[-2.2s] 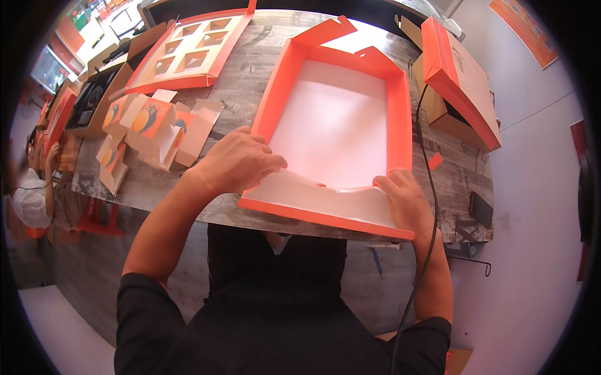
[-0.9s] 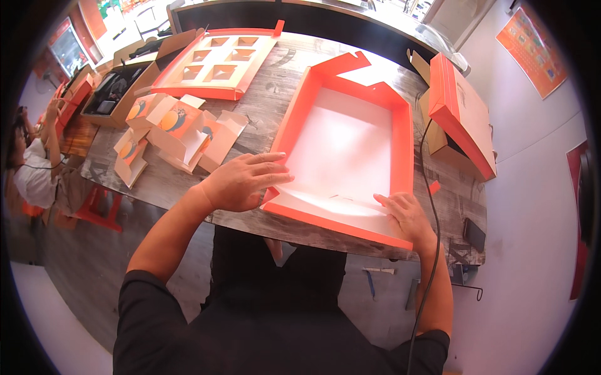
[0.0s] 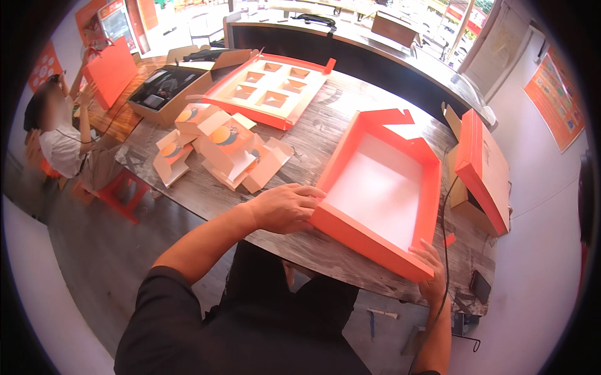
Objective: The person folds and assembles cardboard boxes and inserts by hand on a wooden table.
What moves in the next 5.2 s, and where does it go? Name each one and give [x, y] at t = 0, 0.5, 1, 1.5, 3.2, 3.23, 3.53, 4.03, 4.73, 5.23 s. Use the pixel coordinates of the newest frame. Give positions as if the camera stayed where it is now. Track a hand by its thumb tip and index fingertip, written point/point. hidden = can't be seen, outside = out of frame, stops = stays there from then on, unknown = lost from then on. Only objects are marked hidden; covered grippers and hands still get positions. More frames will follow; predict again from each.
left hand: [310, 224]/[323, 217] [315, 225]/[323, 218] [323, 218]/[327, 212] [325, 216]/[327, 208] [346, 243]/[336, 227] [348, 244]/[338, 227] [349, 242]/[339, 226] [352, 246]/[347, 231] [347, 235]/[345, 232] [337, 237]/[337, 232]
right hand: [415, 266]/[410, 255] [419, 278]/[414, 263] [415, 265]/[418, 253] [418, 256]/[435, 237] [401, 264]/[410, 252] [400, 264]/[410, 252] [390, 260]/[400, 250] [401, 259]/[402, 248] [392, 263]/[395, 255] [379, 270]/[387, 261]

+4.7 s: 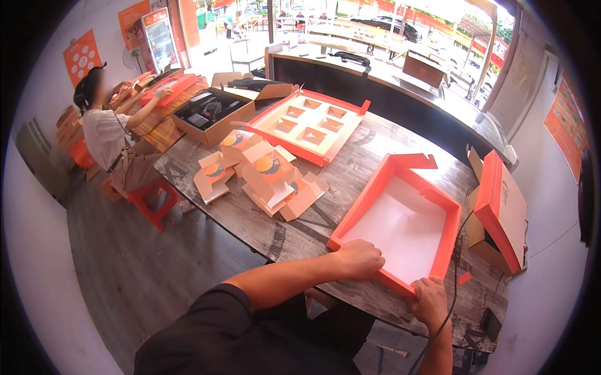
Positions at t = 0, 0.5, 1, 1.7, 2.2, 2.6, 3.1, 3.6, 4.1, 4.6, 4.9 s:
orange cardboard box tray with white bottom: [398, 225] [397, 231] [389, 237] [389, 233] [395, 234] [410, 245] [389, 232] [392, 238] [395, 245] stops
left hand: [370, 268]/[368, 266] [361, 269]/[361, 264] [341, 268]/[342, 269] [327, 216]/[325, 217] [341, 196]/[344, 196] [385, 227]/[398, 220] [368, 311]/[385, 277] [347, 304]/[376, 288] [337, 273]/[356, 264] [338, 257]/[358, 245] [326, 256]/[339, 249]
right hand: [409, 298]/[413, 290] [397, 303]/[405, 295] [421, 297]/[430, 286] [430, 307]/[445, 287] [439, 305]/[444, 289] [413, 322]/[421, 312] [357, 319]/[361, 311] [440, 294]/[454, 278] [425, 303]/[433, 294] [416, 306]/[426, 299] [419, 312]/[434, 304]

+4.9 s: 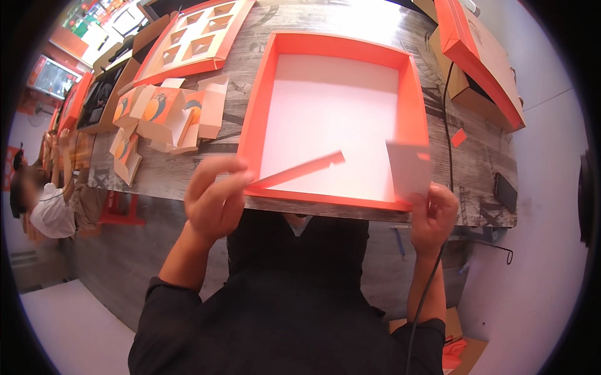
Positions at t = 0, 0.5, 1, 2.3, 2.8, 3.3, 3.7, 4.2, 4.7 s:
orange cardboard box tray with white bottom: [333, 122] [335, 121] [335, 121] [343, 116] [344, 117] [340, 131] stops
left hand: [243, 178]/[250, 161] [306, 212]/[309, 187] [318, 212]/[315, 193] [315, 214]/[319, 200] [300, 198]/[314, 173] [251, 134]/[277, 129] [269, 149]/[285, 141] [284, 206]/[281, 189] [277, 230]/[273, 216]
right hand: [414, 197]/[430, 184] [419, 196]/[434, 185] [420, 194]/[430, 185] [353, 234]/[359, 196] [353, 239]/[360, 189] [353, 234]/[367, 194] [354, 230]/[366, 201] [430, 148]/[418, 136] [419, 134]/[406, 125]

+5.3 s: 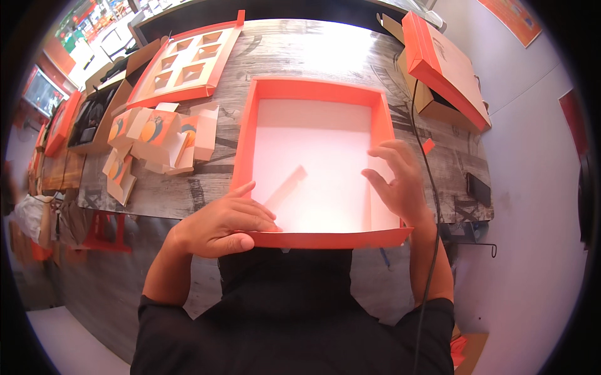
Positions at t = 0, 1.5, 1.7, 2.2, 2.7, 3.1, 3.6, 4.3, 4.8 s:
left hand: [258, 246]/[274, 233] [275, 231]/[278, 222] [273, 220]/[279, 207] [276, 215]/[285, 203] [271, 214]/[290, 195] [270, 212]/[289, 193] [274, 214]/[295, 200] [272, 226]/[295, 211] [268, 231]/[294, 216]
right hand: [366, 172]/[373, 152] [367, 217]/[369, 200] [366, 215]/[365, 198] [354, 218]/[340, 206] [348, 213]/[334, 204] [354, 209]/[340, 197] [352, 212]/[338, 200] [355, 220]/[342, 207] [369, 228]/[359, 214]

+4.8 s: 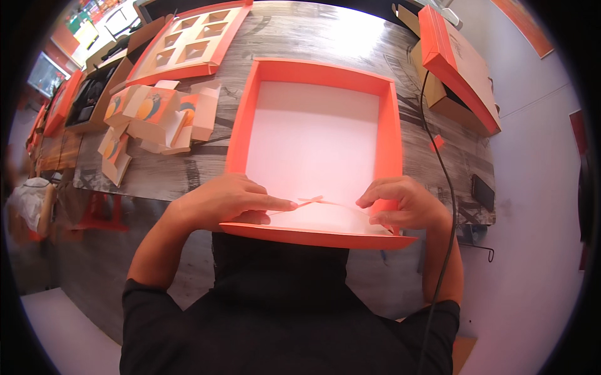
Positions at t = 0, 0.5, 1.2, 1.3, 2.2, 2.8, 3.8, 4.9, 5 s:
orange cardboard box tray with white bottom: [316, 150] [315, 154] [316, 161] [316, 161] [318, 163] [313, 159] [307, 151] [302, 140] [302, 140]
left hand: [265, 219]/[294, 204] [253, 228]/[282, 217] [249, 236]/[272, 223] [250, 235]/[272, 221] [250, 232]/[273, 220] [256, 238]/[276, 223] [256, 225]/[268, 223] [264, 244]/[268, 217] [264, 240]/[265, 217]
right hand: [372, 223]/[362, 207] [396, 240]/[378, 228] [387, 245]/[381, 239] [387, 243]/[382, 237] [387, 240]/[374, 215] [387, 227]/[397, 196] [388, 250]/[381, 232] [337, 234]/[330, 211] [337, 235]/[330, 212]

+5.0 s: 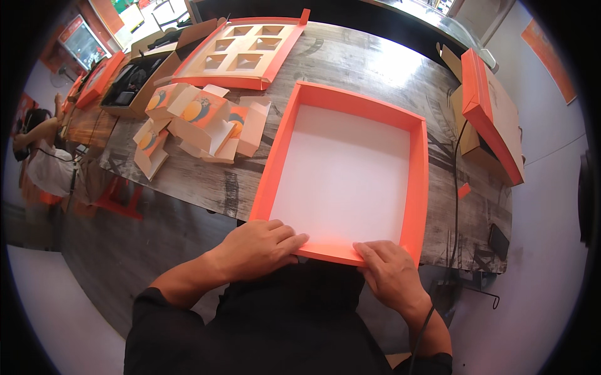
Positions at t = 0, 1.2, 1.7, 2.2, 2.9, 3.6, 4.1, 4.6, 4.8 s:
orange cardboard box tray with white bottom: [344, 172] [346, 170] [343, 166] [346, 149] [347, 129] stops
brown cardboard insert with six holes: [242, 47] [242, 47] [242, 47] [242, 47] [242, 47] [243, 48] [244, 48] [230, 33] [241, 20]
left hand: [292, 263]/[297, 241] [299, 252]/[294, 231] [303, 245]/[295, 234] [314, 220]/[308, 211] [317, 181]/[314, 164] [229, 74]/[226, 65] [228, 67]/[221, 56] [213, 40]/[201, 34] [214, 34]/[206, 29]
right hand: [361, 268]/[359, 246] [383, 265]/[380, 241] [367, 260]/[372, 247] [367, 233]/[370, 223] [417, 159]/[420, 152] [427, 154]/[422, 156] [427, 155]/[421, 156] [423, 153]/[418, 154] [418, 151]/[414, 152]

